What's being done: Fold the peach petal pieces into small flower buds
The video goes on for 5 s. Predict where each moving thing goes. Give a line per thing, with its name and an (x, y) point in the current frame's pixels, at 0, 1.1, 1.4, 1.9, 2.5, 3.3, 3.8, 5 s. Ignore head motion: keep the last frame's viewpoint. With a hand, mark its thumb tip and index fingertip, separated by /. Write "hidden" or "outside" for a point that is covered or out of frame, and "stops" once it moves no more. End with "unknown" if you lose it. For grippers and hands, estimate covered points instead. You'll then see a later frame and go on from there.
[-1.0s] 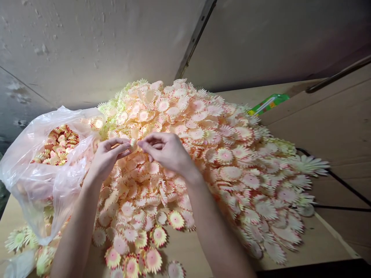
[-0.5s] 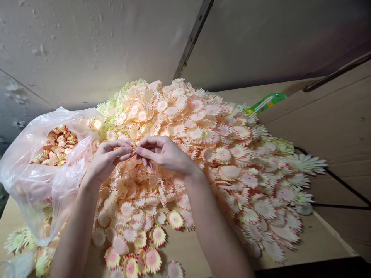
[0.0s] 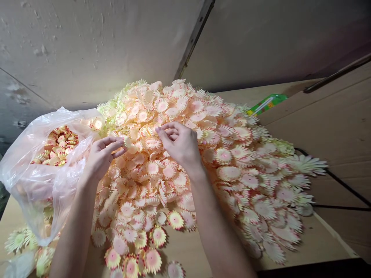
small peach petal piece: (126, 143) (136, 151) (135, 150) (137, 149) (137, 145) (133, 146) (123, 141) (137, 150)
left hand: (124, 142)/(122, 144) (138, 150)/(136, 154) (137, 150)/(136, 153) (139, 151)/(138, 154) (136, 150)/(134, 155) (131, 147)/(128, 152) (124, 145)/(121, 149) (136, 152)/(136, 156)
right hand: (156, 129)/(161, 134) (137, 153)/(140, 159) (138, 154)/(139, 158) (139, 153)/(139, 155) (138, 157)/(141, 155) (147, 149)/(153, 149) (145, 146)/(151, 145) (137, 154)/(139, 157)

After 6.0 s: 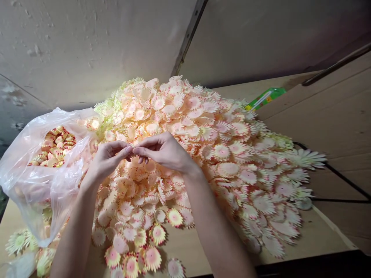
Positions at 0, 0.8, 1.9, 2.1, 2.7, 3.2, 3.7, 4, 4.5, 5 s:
yellow red-tipped petal stack: (175, 217) (175, 217) (175, 217) (175, 217) (175, 217) (176, 220) (172, 190) (164, 184) (133, 150) (132, 142)
left hand: (136, 151)/(135, 154) (136, 154)/(135, 155) (136, 153)/(128, 143) (136, 153)/(126, 140) (135, 152)/(130, 141) (124, 145)/(112, 117) (172, 197)/(171, 177) (160, 176)/(157, 169) (134, 150)/(132, 143) (138, 155)/(134, 138)
right hand: (132, 155)/(132, 154) (133, 151)/(135, 154) (136, 148)/(138, 156) (134, 150)/(138, 158) (137, 151)/(143, 153) (178, 214)/(180, 217) (173, 183)/(178, 184) (163, 178)/(168, 176) (132, 150)/(140, 149) (129, 144)/(134, 149)

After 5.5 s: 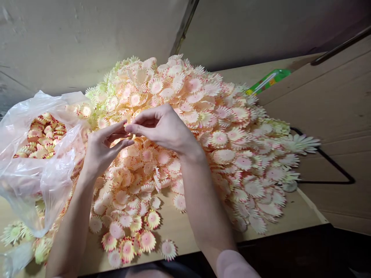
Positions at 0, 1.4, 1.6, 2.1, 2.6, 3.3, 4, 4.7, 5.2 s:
yellow red-tipped petal stack: (128, 126) (120, 124) (120, 127) (113, 125) (111, 120) (116, 126) stops
left hand: (137, 146)/(131, 124) (120, 131)/(116, 123) (122, 134)/(119, 126) (117, 129)/(111, 124) (109, 127)/(105, 119) (120, 132)/(115, 127) (121, 134)/(116, 132) (117, 132)/(116, 129) (120, 138)/(118, 125)
right hand: (123, 130)/(127, 134) (127, 128)/(122, 123) (124, 134)/(120, 126) (122, 125)/(114, 125) (117, 124)/(118, 114) (126, 128)/(122, 124) (126, 128)/(123, 127) (125, 128)/(120, 126) (128, 136)/(115, 131)

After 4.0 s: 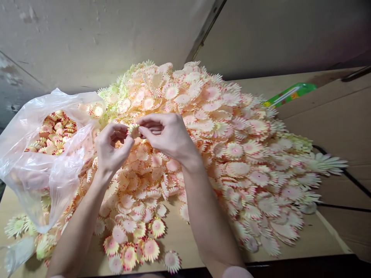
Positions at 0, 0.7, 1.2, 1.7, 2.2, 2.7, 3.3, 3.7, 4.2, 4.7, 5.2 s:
yellow red-tipped petal stack: (134, 130) (132, 130) (137, 130) (129, 123) (134, 127) (133, 124) (124, 126) (137, 122) (134, 121) (137, 129) (134, 132)
left hand: (133, 136)/(129, 133) (130, 134)/(129, 130) (133, 140)/(134, 127) (129, 134)/(123, 140) (128, 137)/(132, 136) (129, 136)/(128, 137) (120, 133)/(118, 134) (133, 134)/(131, 131) (134, 133)/(135, 127) (136, 134)/(136, 134) (136, 134)/(131, 130)
right hand: (140, 130)/(136, 129) (138, 130)/(133, 127) (142, 139)/(130, 133) (137, 128)/(130, 130) (145, 131)/(128, 122) (142, 125)/(132, 125) (133, 133)/(126, 140) (145, 125)/(137, 123) (143, 125)/(143, 127) (140, 143)/(137, 139) (135, 141)/(135, 141)

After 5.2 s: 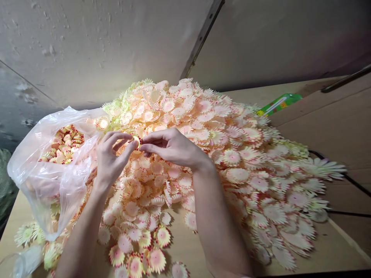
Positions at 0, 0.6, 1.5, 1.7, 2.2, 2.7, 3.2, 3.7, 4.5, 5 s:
left hand: (138, 144)/(134, 141) (139, 145)/(138, 143) (137, 146)/(134, 147) (138, 145)/(135, 147) (137, 145)/(134, 146) (136, 142)/(133, 145) (133, 140)/(135, 144) (135, 144)/(136, 148) (137, 147)/(135, 149) (136, 150)/(125, 140)

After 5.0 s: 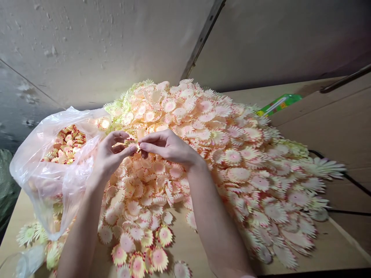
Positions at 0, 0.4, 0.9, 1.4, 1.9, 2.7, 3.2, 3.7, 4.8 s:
left hand: (139, 149)/(127, 139) (138, 150)/(132, 142) (140, 152)/(134, 143) (139, 150)/(133, 142) (139, 154)/(137, 146) (136, 143)/(137, 151) (136, 146)/(135, 153) (141, 149)/(139, 156) (142, 152)/(139, 153)

